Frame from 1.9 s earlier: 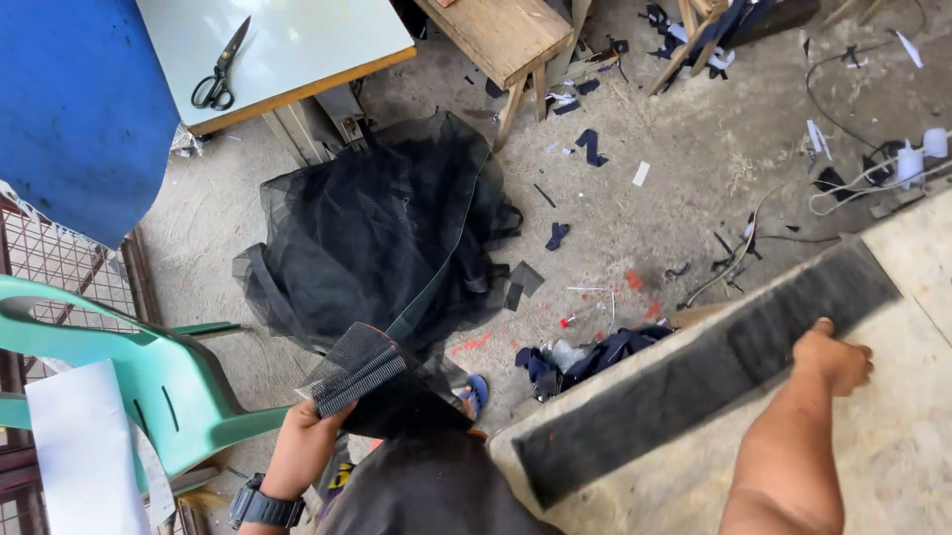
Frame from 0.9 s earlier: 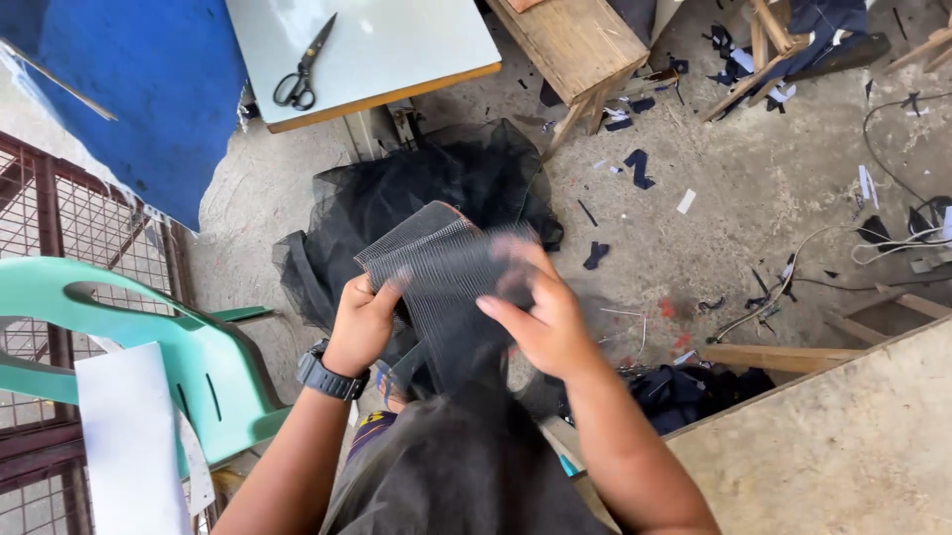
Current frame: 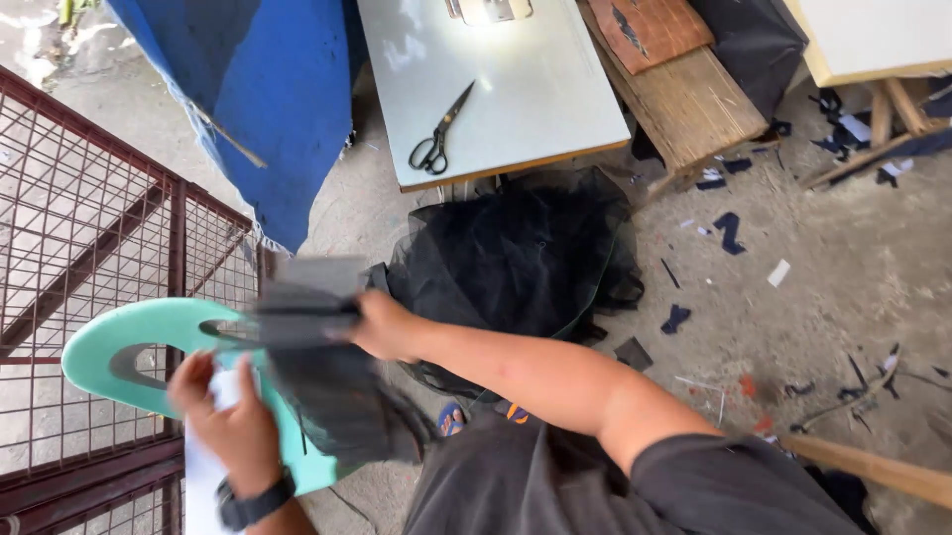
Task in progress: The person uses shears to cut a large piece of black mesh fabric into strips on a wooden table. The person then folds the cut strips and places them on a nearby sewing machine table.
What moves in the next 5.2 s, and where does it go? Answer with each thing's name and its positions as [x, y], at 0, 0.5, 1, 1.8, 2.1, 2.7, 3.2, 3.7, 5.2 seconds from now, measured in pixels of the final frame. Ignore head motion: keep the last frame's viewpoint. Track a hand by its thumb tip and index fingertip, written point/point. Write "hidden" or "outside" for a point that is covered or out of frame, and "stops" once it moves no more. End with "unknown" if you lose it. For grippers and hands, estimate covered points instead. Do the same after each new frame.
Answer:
bundle of black mesh strips: [327, 357] outside [504, 8] [510, 17] outside outside outside outside [482, 53]
black tailor's shears: [440, 134] [440, 134] [440, 134] [440, 134] [440, 134] [435, 148] [587, 18] outside hidden
left hand: [244, 361]/[201, 356] [401, 383]/[390, 390] [441, 325]/[428, 340] [467, 347]/[455, 366] [463, 352]/[451, 369] [475, 342]/[463, 359] [497, 148]/[439, 140] [519, 145]/[444, 140] [525, 146]/[447, 142]
right hand: [324, 331]/[326, 325] outside [580, 51]/[580, 53] [606, 66]/[605, 78] [599, 73]/[603, 95] [452, 143]/[445, 145] [590, 57]/[595, 34] [578, 32]/[581, 19] [409, 70]/[409, 44]

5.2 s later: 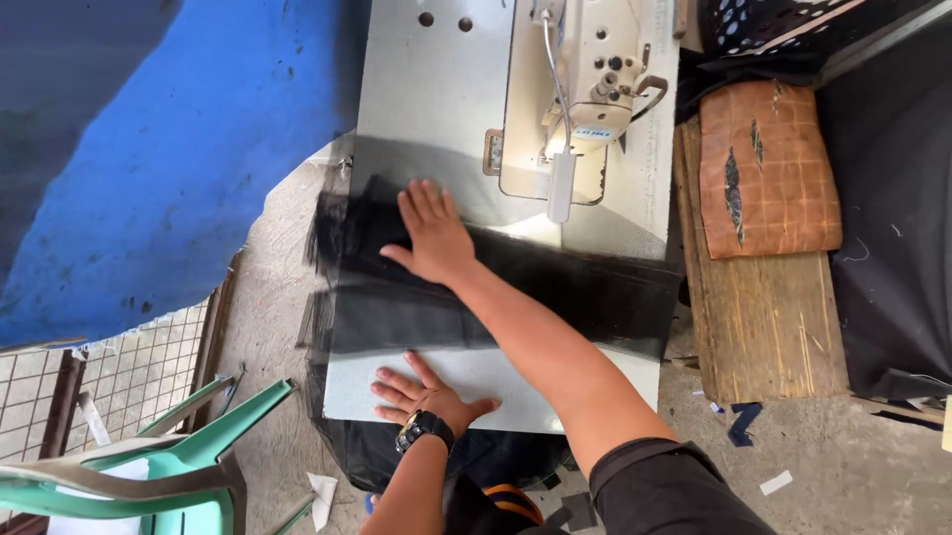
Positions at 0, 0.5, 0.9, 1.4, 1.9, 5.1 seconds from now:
left hand: [501, 407]/[404, 356] [493, 403]/[403, 352] [493, 402]/[402, 353] [496, 403]/[403, 351] [496, 401]/[403, 352] outside
right hand: [383, 248]/[402, 194] [436, 218]/[433, 168] [423, 186]/[414, 185] [439, 274]/[457, 230] [446, 278]/[433, 259] outside

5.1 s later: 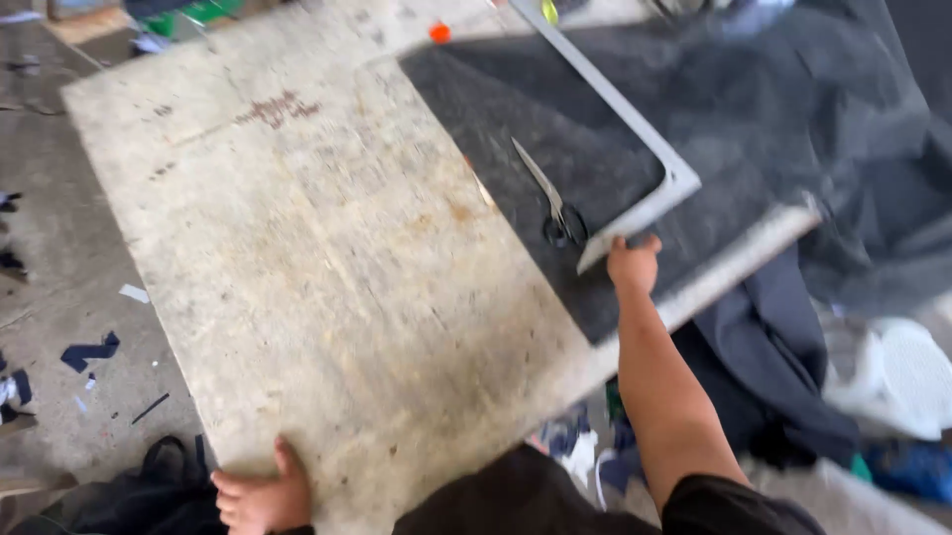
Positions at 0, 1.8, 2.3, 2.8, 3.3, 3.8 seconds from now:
metal L-square ruler: [625, 111] outside [345, 0] stops
silver-bladed shears with black handles: [552, 201] [552, 201] [546, 190] [630, 257] [626, 285] [703, 330]
large black mesh sheet: [714, 141] [714, 141] [714, 141] [714, 141] [625, 163] [634, 173]
right hand: [617, 228]/[648, 231] [459, 22]/outside [548, 197]/[563, 191] [618, 252]/[628, 254] [627, 286]/[633, 287] [697, 326]/[692, 324]

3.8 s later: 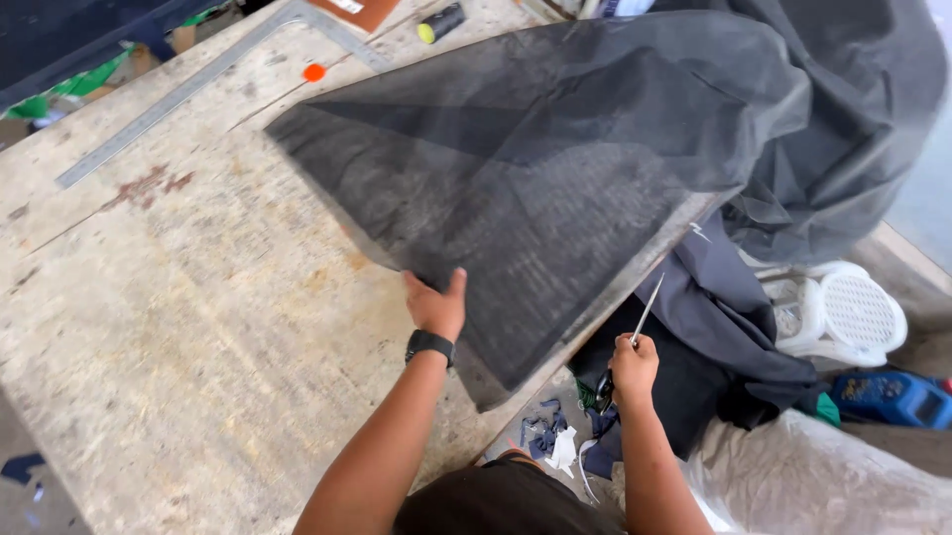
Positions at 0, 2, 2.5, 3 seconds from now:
silver-bladed shears with black handles: [632, 342] [614, 353] [365, 448] [443, 452]
large black mesh sheet: [550, 186] [467, 307] [418, 329] [446, 329]
right hand: [623, 341]/[620, 339] [577, 336]/[586, 335] [330, 463]/[328, 455] [412, 451]/[421, 462]

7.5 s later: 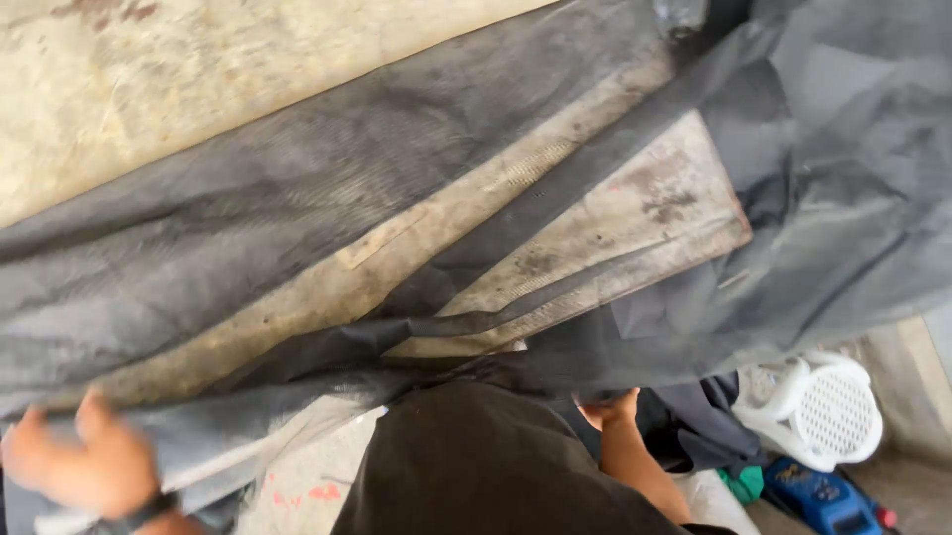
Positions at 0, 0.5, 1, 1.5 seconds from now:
large black mesh sheet: [491, 223] [519, 222] [613, 191] [655, 196]
left hand: [86, 393]/[31, 412] [368, 231]/[365, 203] [296, 176]/[286, 179] [410, 357]/[352, 262]
right hand: [635, 380]/[606, 381] [672, 384]/[675, 385] [870, 288]/[826, 290] [412, 172]/[447, 214]

